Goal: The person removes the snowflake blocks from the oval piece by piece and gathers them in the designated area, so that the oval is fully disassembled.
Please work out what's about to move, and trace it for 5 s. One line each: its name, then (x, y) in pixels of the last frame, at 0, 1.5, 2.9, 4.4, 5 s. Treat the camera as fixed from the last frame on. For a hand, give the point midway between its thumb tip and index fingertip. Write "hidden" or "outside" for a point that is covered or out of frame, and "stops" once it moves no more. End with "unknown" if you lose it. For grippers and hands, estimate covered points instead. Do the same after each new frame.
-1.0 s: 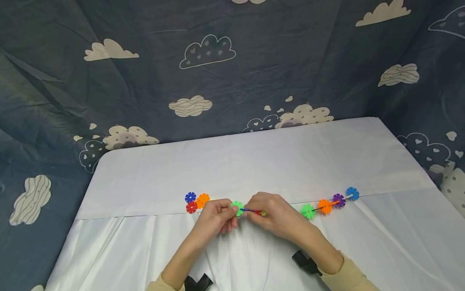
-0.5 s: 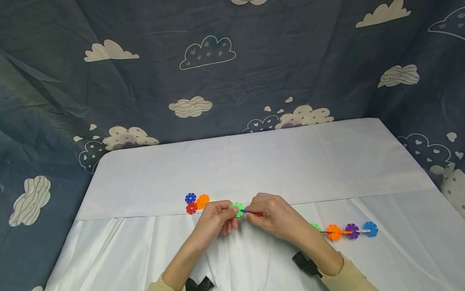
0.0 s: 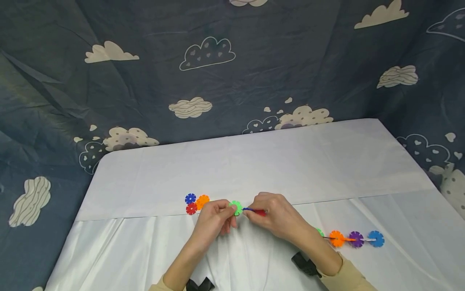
chain of interlocked snowflake blocks: (327, 238) (328, 235) (327, 234) (322, 230) (322, 229)
green snowflake block: (236, 209) (201, 218) hidden hidden hidden
dark blue snowflake block: (248, 209) (243, 203) (240, 214) (238, 213) (216, 201)
pink snowflake block: (259, 212) (253, 207) (247, 215) (248, 214) (248, 209)
left hand: (244, 211) (220, 205) (246, 214) (242, 214) (227, 202)

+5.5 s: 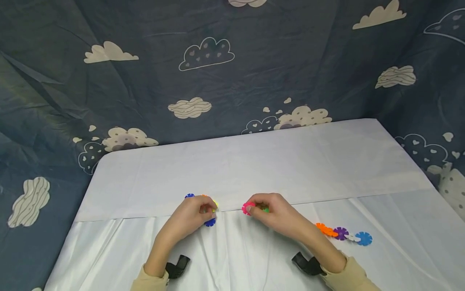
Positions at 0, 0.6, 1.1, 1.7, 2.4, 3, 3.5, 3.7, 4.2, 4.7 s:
chain of interlocked snowflake blocks: (322, 229) (320, 230) (325, 232) (339, 238) (329, 232) (330, 233) (330, 234) (328, 234) (325, 238) (330, 235)
pink snowflake block: (248, 209) (244, 213) (241, 212) (241, 213) (240, 213) (224, 206) (229, 218) (229, 218) (229, 218) hidden
yellow snowflake block: hidden hidden (250, 219) (251, 215) (250, 213) (251, 208) (250, 208) (248, 210) (242, 216) (237, 212)
left hand: (223, 212) (247, 215) (250, 216) (249, 216) (249, 214) (233, 209) (234, 210) (241, 211) (248, 221) (246, 215)

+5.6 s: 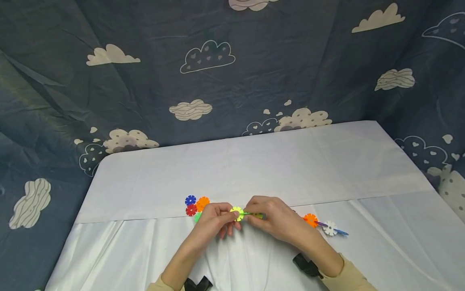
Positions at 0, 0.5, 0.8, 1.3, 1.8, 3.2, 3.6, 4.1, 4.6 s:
chain of interlocked snowflake blocks: (310, 220) (310, 219) (310, 220) (310, 222) (312, 225) (309, 224) (308, 225) (266, 214) (265, 214)
yellow snowflake block: (258, 216) (258, 216) (258, 216) (259, 215) (259, 213) (250, 217) (250, 217) (248, 214) (248, 212)

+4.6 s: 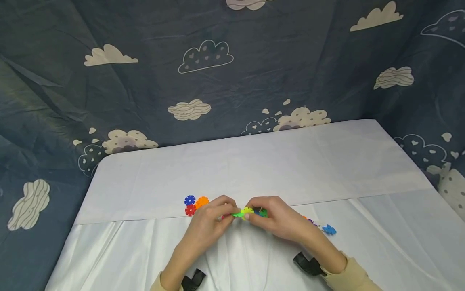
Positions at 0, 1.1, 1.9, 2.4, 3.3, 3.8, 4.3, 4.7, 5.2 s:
chain of interlocked snowflake blocks: (264, 213) (303, 219) (304, 218) (303, 223) (257, 213) (258, 216) (260, 215) (260, 215) (265, 209)
green snowflake block: (238, 214) (233, 211) (222, 229) stops
yellow snowflake block: (247, 212) (248, 210) (247, 210) (242, 216) (235, 210) stops
light blue snowflake block: (256, 212) (258, 210) hidden hidden (245, 212) (244, 213) (245, 213) (246, 211) (249, 204)
left hand: (244, 215) (240, 212) (228, 217) (246, 220) (244, 212) (244, 215) (244, 214) (244, 212) (238, 214)

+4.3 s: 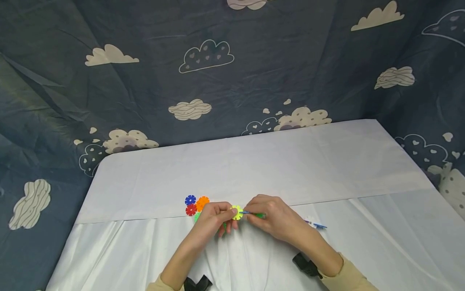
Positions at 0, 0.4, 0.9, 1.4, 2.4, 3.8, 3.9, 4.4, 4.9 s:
chain of interlocked snowflake blocks: (260, 215) (261, 215) (266, 209) (264, 210) (263, 212) (262, 210) stops
yellow snowflake block: (237, 213) (237, 211) (235, 213) (236, 225) stops
light blue snowflake block: (246, 213) (246, 211) (250, 204) (248, 205) (240, 212) (237, 210) (232, 208) (214, 205) (208, 230)
green snowflake block: (259, 215) (260, 214) (265, 208) (263, 210) (250, 211) (252, 207) stops
left hand: (245, 214) (245, 211) (239, 214) (242, 218) (248, 214) (239, 211) (238, 210) (221, 203) (217, 223)
right hand: (251, 215) (252, 213) (254, 209) (255, 207) (251, 213) (255, 213) (255, 211) stops

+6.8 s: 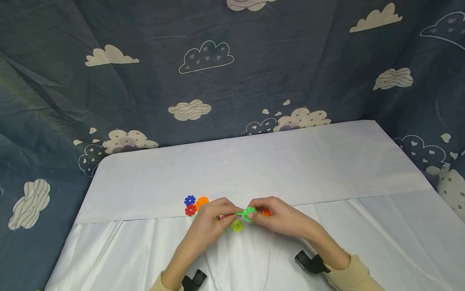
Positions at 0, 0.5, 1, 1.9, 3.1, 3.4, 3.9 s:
green snowflake block: (240, 214) (237, 211) (232, 218) (231, 235) stops
green snowflake block: (249, 213) (251, 211) (252, 206) (245, 214) (236, 213) (236, 213) (234, 209)
left hand: (248, 214) (245, 211) (239, 216) (246, 217) (244, 215) (244, 214) (241, 212)

